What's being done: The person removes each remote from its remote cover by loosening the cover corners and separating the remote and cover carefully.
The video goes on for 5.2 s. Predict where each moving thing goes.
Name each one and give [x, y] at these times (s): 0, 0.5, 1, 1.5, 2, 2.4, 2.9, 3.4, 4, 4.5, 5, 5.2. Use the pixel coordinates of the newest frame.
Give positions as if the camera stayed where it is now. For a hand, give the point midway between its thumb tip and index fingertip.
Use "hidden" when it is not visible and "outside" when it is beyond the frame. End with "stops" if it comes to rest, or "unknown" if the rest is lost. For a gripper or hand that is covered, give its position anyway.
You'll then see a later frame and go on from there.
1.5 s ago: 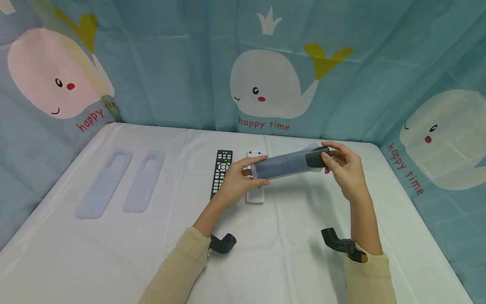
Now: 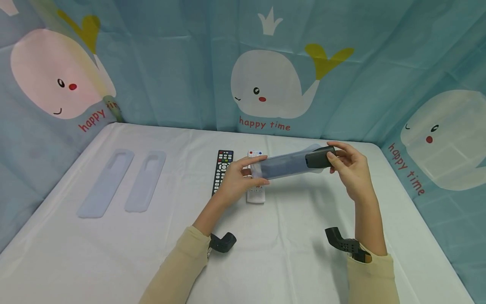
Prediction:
black remote control: [298, 162] [300, 162] [299, 162] [300, 162] [301, 162] [301, 162] [303, 162] [305, 161] [308, 160] [310, 160] stops
left hand: [263, 170] [261, 169] [258, 164] [257, 163] [257, 163] [257, 163] [257, 163] [255, 162] [254, 162] stops
right hand: [326, 149] [328, 148] [327, 148] [328, 148] [329, 147] [329, 148] [330, 148] [333, 147] [335, 147] [338, 146] stops

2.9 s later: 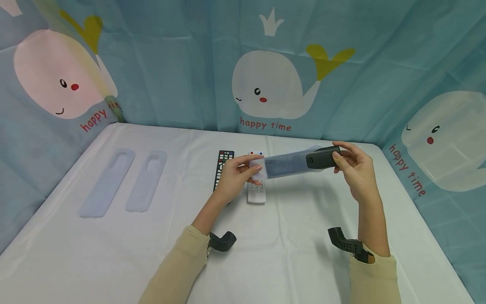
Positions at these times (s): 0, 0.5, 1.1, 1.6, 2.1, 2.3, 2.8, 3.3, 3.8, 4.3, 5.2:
black remote control: [304, 162] [306, 161] [308, 160] [310, 160] [313, 160] [313, 160] [316, 159] [319, 159] [324, 158] stops
translucent silicone remote cover: [286, 164] [285, 164] [284, 164] [283, 164] [282, 163] [282, 163] [281, 163] [279, 163] [275, 162] [272, 163] [271, 171]
left hand: [258, 164] [256, 163] [255, 162] [253, 162] [252, 162] [252, 162] [250, 162] [249, 161] [245, 159] [243, 159] [253, 173]
right hand: [331, 148] [333, 148] [336, 147] [338, 147] [341, 147] [342, 147] [345, 147] [348, 147] [353, 147] [358, 146] [354, 144]

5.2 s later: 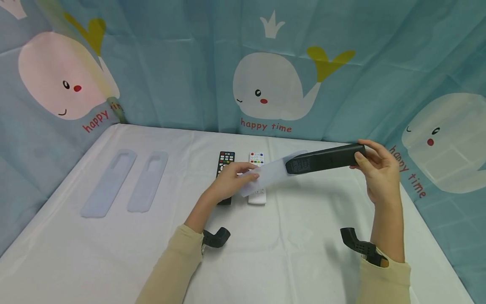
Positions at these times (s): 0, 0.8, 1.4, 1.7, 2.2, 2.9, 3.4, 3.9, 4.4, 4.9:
black remote control: [325, 159] [316, 160] [315, 159] [317, 157] [318, 154] [320, 150] [321, 146] [317, 147] [314, 149] [309, 151]
translucent silicone remote cover: [271, 172] [265, 182] [264, 182] [263, 182] [260, 179] [256, 173] [246, 170] [240, 168] [235, 164] [230, 163]
left hand: [253, 173] [261, 177] [260, 175] [259, 174] [256, 172] [250, 167] [241, 162] [235, 159] [228, 156] [224, 155]
right hand: [354, 145] [343, 145] [344, 144] [346, 142] [348, 141] [352, 141] [346, 143] [333, 149] [327, 150] [324, 149]

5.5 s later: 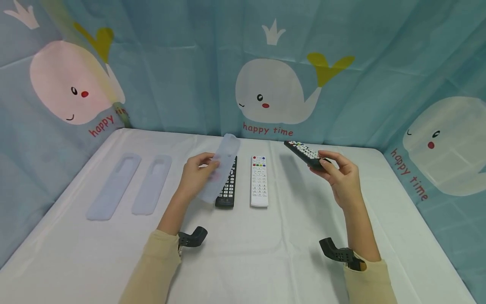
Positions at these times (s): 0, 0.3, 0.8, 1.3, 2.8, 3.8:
black remote control: [305, 155] [303, 159] [301, 168] [296, 172] [291, 181] hidden
translucent silicone remote cover: [219, 169] [212, 171] [203, 175] [196, 179] [186, 181] hidden
left hand: [213, 160] [206, 161] [195, 166] [188, 169] [174, 173] unknown
right hand: [315, 157] [313, 160] [306, 170] [302, 176] [294, 191] unknown

